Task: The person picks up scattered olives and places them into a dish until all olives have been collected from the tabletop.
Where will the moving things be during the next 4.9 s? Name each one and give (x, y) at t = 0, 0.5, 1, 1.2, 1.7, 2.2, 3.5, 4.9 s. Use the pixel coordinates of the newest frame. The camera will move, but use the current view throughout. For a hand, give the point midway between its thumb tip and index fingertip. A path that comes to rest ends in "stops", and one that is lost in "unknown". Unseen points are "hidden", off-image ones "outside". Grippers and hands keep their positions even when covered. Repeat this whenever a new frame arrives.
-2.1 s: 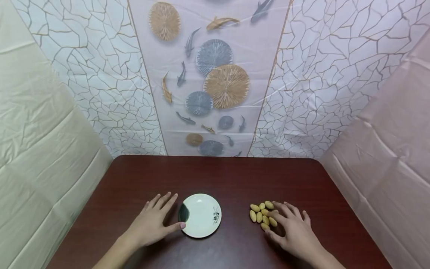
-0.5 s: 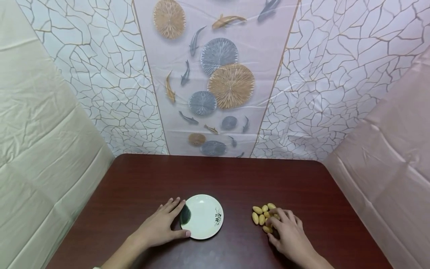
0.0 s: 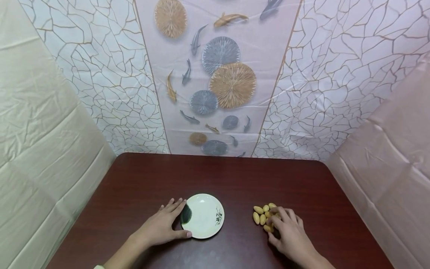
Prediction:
yellow olive: (268, 229) (264, 225) (252, 220) (247, 220) (236, 218) (227, 218) (217, 220) (213, 221)
right hand: (271, 229) (266, 225) (255, 221) (251, 220) (241, 218) (231, 219) (222, 220) (233, 216)

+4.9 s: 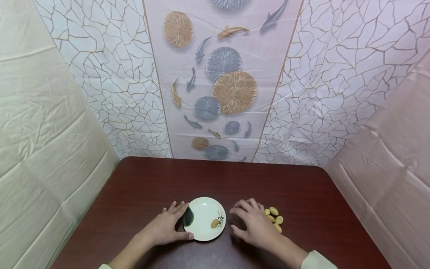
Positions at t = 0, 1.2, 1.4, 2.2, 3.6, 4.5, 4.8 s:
yellow olive: (257, 221) (257, 221) (257, 222) (257, 222) (241, 217) (227, 217) (225, 217)
right hand: (234, 218) (258, 222) (259, 222) (258, 223) (242, 215) (229, 216) (227, 216)

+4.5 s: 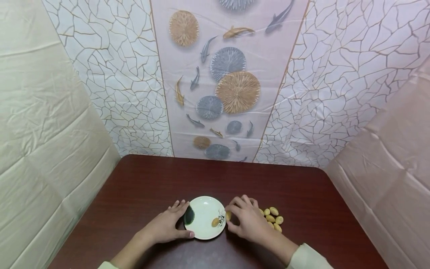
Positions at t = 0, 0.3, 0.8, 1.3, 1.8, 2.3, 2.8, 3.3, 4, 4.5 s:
yellow olive: (228, 216) (226, 216) (224, 218) (216, 217) stops
right hand: (230, 215) (228, 215) (227, 215) (230, 216) (236, 217) (248, 219) (260, 219) (264, 221) stops

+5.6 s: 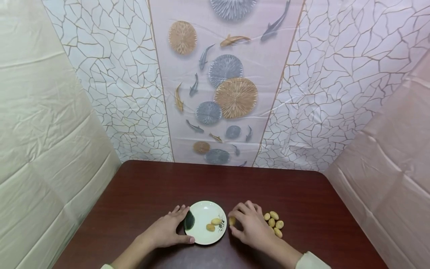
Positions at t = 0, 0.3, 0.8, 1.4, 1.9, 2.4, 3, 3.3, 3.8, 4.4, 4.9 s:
yellow olive: (232, 221) (225, 222) (221, 226) (217, 231) stops
yellow olive: (271, 231) (271, 231) (271, 231) (271, 231) (271, 231) (271, 231) (271, 231) (271, 231) (271, 231) (267, 230) (256, 228)
right hand: (233, 221) (227, 222) (223, 225) (231, 223) (248, 227) (262, 230) (271, 234) (272, 234) (271, 233) (268, 231) (257, 228)

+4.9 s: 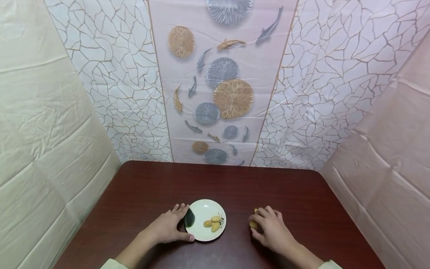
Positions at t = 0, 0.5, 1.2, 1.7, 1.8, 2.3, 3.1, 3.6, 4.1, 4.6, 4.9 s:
yellow olive: (253, 224) (246, 223) (235, 221) (231, 218) (230, 218) (226, 215) (221, 213) (221, 215) (215, 212) stops
right hand: (254, 224) (246, 222) (237, 220) (232, 218) (231, 217) (227, 214) (224, 213) (222, 212) (226, 211) (232, 216) (236, 217)

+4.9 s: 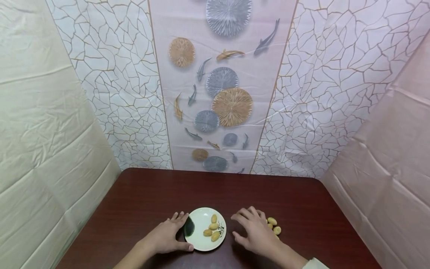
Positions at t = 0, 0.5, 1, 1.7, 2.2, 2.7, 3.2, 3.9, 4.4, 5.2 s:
right hand: (236, 225) (245, 227) (254, 230) (261, 234) (261, 235) (264, 239) unknown

